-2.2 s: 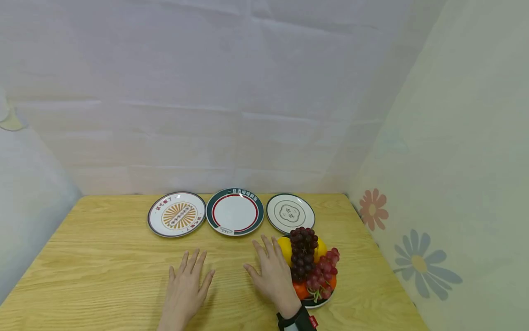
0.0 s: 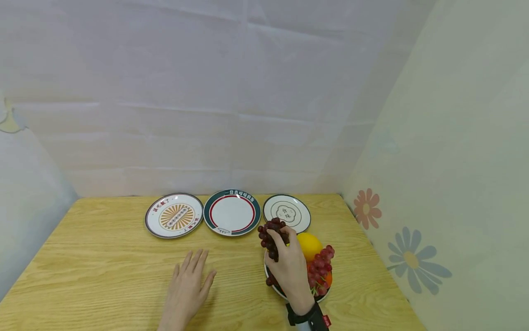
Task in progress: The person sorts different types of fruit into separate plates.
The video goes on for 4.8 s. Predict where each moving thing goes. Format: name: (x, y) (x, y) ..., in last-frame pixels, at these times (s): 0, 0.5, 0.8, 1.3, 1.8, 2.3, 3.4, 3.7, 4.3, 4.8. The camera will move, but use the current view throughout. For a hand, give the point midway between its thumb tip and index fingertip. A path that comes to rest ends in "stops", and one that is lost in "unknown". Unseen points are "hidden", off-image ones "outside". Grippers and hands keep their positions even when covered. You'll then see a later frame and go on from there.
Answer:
dark purple grape bunch: (274, 245) (230, 268) (228, 275) (229, 270) (193, 232) (171, 202) (160, 206) stops
red grape bunch: (320, 268) (320, 268) (320, 268) (320, 268) (320, 268) (320, 268) (320, 261) (320, 261) (317, 248) (249, 260)
left hand: (216, 262) (230, 265) (232, 266) (228, 265) (191, 229) (162, 202) (195, 226) (206, 242) (215, 249) (243, 257)
right hand: (272, 245) (232, 276) (232, 278) (235, 270) (258, 261) (268, 258) (321, 261) (319, 264) (316, 252) (252, 268)

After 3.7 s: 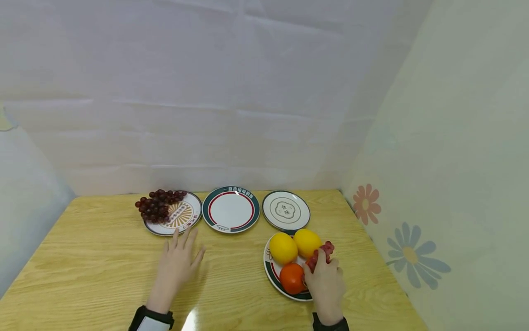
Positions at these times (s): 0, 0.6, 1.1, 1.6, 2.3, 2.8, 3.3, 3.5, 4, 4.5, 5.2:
red grape bunch: (320, 257) (317, 244) (248, 257) (239, 263) (184, 204) (179, 214) (180, 215) (174, 219) stops
yellow lemon: (283, 248) (283, 248) (283, 248) (283, 248) (283, 248) (283, 248) (283, 248) (279, 247) (280, 247) (280, 247) (253, 217)
left hand: (205, 240) (213, 247) (242, 255) (240, 262) (183, 214) (177, 220) (182, 217) (194, 225) (206, 246) (207, 251) unknown
right hand: (318, 261) (316, 249) (251, 265) (246, 265) (266, 257) (275, 257) (281, 250) (282, 246) (281, 247) (282, 248) (264, 217)

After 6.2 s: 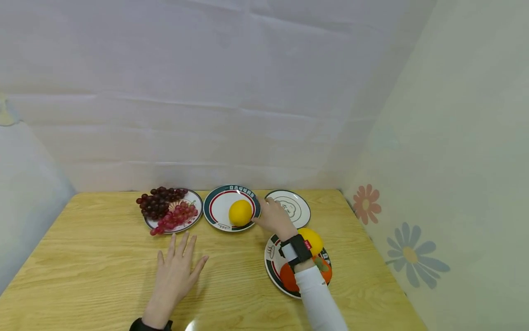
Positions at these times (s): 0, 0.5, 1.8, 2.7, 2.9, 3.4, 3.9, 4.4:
yellow lemon: (311, 242) (305, 241) (259, 219) (244, 210) stops
right hand: (260, 209) (301, 227) (264, 220) (248, 209) (250, 208) (275, 217) (287, 259) (292, 278)

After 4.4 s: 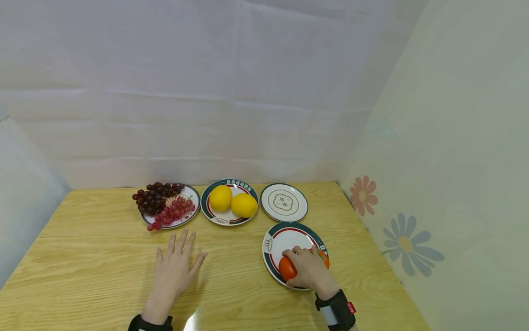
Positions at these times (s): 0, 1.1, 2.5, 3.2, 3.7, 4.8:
orange-red persimmon: (290, 268) (279, 200) (279, 206) stops
orange-red persimmon: (322, 260) (322, 260) (315, 262) (311, 252) (300, 209) (294, 204)
right hand: (290, 271) (282, 201) (313, 242) (311, 251) (303, 209) (293, 203)

